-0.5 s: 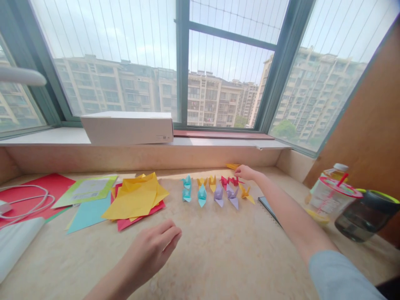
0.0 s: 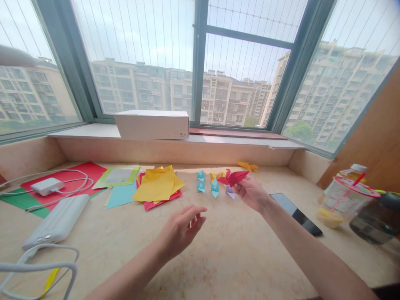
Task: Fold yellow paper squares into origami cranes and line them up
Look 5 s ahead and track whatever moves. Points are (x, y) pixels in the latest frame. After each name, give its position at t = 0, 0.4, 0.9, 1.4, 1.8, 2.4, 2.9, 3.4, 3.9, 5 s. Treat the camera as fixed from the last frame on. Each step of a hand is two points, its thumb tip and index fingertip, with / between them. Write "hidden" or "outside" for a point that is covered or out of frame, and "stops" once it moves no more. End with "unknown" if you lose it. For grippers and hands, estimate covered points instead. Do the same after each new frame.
red origami crane: (234, 178) (208, 203) (205, 204) (206, 218) (206, 221) (209, 203) (202, 206) (209, 216) (214, 212) (206, 204)
left hand: (202, 218)/(207, 214) (199, 208)/(198, 202) (201, 212)/(206, 213) (200, 224)/(206, 223) (199, 228)/(206, 228) (200, 211)/(201, 200) (196, 207)/(201, 204) (210, 218)/(212, 219) (212, 223)/(213, 229) (209, 217)/(211, 217)
right hand: (234, 175)/(230, 178) (202, 206)/(204, 204) (212, 207)/(207, 199) (209, 222)/(210, 222) (210, 224)/(209, 226) (216, 213)/(211, 211) (218, 217)/(212, 217) (212, 208)/(212, 213) (222, 197)/(217, 211) (208, 214)/(208, 203)

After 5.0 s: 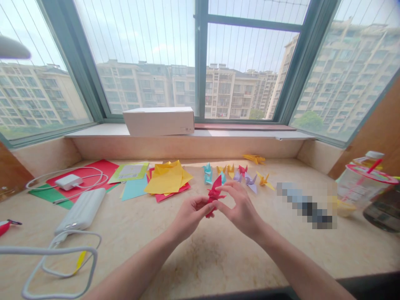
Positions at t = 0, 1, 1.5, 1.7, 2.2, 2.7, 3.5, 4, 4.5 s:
red origami crane: (214, 193) (262, 162) (257, 168) (256, 168) (256, 168) stops
left hand: (217, 205)/(219, 206) (216, 206)/(217, 218) (216, 208)/(217, 220) (216, 208)/(216, 220) (215, 208)/(216, 220) (216, 208)/(217, 220) (217, 209)/(218, 221) (217, 209)/(217, 221) (208, 205)/(208, 211)
right hand: (217, 203)/(216, 193) (263, 163)/(262, 164) (257, 169)/(256, 169) (257, 170)/(256, 170) (258, 168)/(255, 166) (259, 167)/(256, 165) (260, 166)/(252, 161) (263, 164)/(255, 159) (262, 166)/(255, 165)

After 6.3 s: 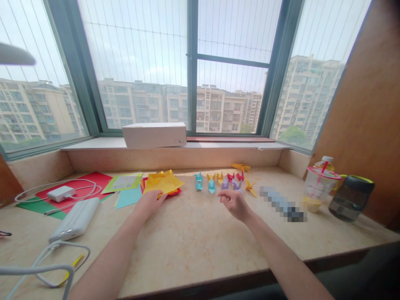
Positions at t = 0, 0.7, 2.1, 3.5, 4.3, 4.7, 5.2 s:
yellow paper square: (160, 184) (164, 181) (198, 201) (202, 208) (204, 201) (199, 206) (201, 205)
left hand: (166, 193)/(164, 199) (154, 179)/(157, 180) (191, 197)/(193, 192) (205, 207)/(206, 210) (201, 199)/(204, 207) (194, 192)/(201, 201) (199, 199)/(202, 201)
right hand: (223, 198)/(217, 198) (221, 202)/(216, 203) (207, 197)/(205, 195) (209, 192)/(206, 188) (207, 197)/(205, 193) (207, 204)/(199, 204) (207, 196)/(206, 195)

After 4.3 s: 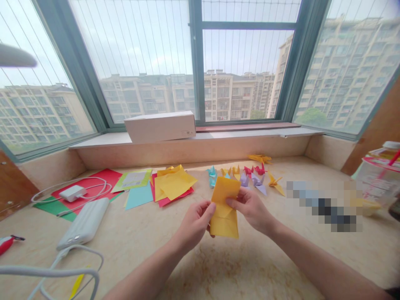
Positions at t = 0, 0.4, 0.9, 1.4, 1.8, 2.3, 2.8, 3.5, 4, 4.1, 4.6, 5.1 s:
yellow paper square: (224, 208) (218, 213) (221, 211) (221, 207) (215, 201) (219, 210) (223, 207) (213, 199) (225, 192) (226, 191) (224, 185) (234, 189)
left hand: (219, 204)/(223, 212) (210, 196)/(219, 204) (217, 203)/(220, 204) (217, 203)/(220, 208) (210, 199)/(208, 186) (219, 208)/(220, 209) (218, 205)/(221, 204) (201, 191)/(203, 190) (215, 201)/(216, 200) (214, 199)/(215, 200) (210, 194)/(211, 198) (220, 201)/(221, 204)
right hand: (227, 201)/(222, 194) (227, 209)/(216, 208) (227, 199)/(224, 196) (228, 198)/(227, 199) (230, 203)/(223, 204) (224, 202)/(222, 202) (228, 197)/(226, 195) (227, 200)/(227, 207) (239, 183)/(239, 178) (240, 182)/(239, 179) (252, 180)/(243, 174) (225, 201)/(219, 194)

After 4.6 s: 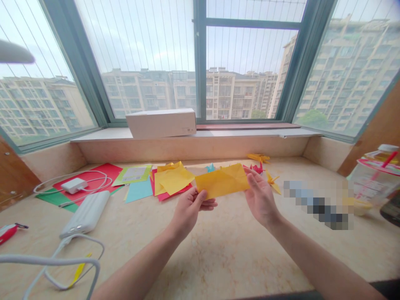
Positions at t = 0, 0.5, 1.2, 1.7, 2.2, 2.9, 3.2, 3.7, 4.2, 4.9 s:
yellow paper square: (222, 182) (231, 185) (224, 205) (216, 214) (217, 215) (216, 208) (218, 206) (216, 205) (216, 204) (209, 196)
left hand: (208, 189)/(209, 194) (218, 196)/(218, 200) (210, 194)/(214, 197) (219, 201)/(222, 208) (218, 201)/(220, 206) (216, 197)/(214, 204) (220, 200)/(223, 217) (218, 199)/(224, 220) (216, 198)/(223, 221) (209, 191)/(219, 207)
right hand: (249, 177)/(241, 171) (222, 196)/(217, 190) (229, 194)/(225, 193) (230, 191)/(221, 199) (229, 188)/(224, 189) (222, 194)/(216, 198) (225, 191)/(218, 197) (222, 195)/(216, 202) (223, 193)/(217, 203) (219, 199)/(215, 207)

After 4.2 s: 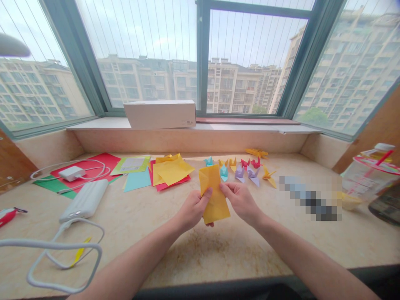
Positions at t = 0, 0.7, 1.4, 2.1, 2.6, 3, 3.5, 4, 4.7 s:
yellow paper square: (213, 194) (207, 187) (202, 184) (209, 181) (214, 181) (220, 184) (212, 184) (209, 181) (208, 182)
left hand: (213, 189)/(219, 210) (207, 181)/(215, 198) (202, 180)/(213, 196) (209, 185)/(211, 180) (207, 183)/(210, 183) (204, 182)/(202, 171) (202, 183)/(199, 180) (208, 186)/(217, 181) (215, 195)/(221, 186)
right hand: (220, 184)/(214, 194) (216, 190)/(212, 198) (216, 192)/(211, 200) (228, 177)/(226, 179) (231, 177)/(228, 174) (232, 176)/(229, 174) (226, 189)/(222, 189) (225, 199)/(218, 200) (226, 189)/(224, 190)

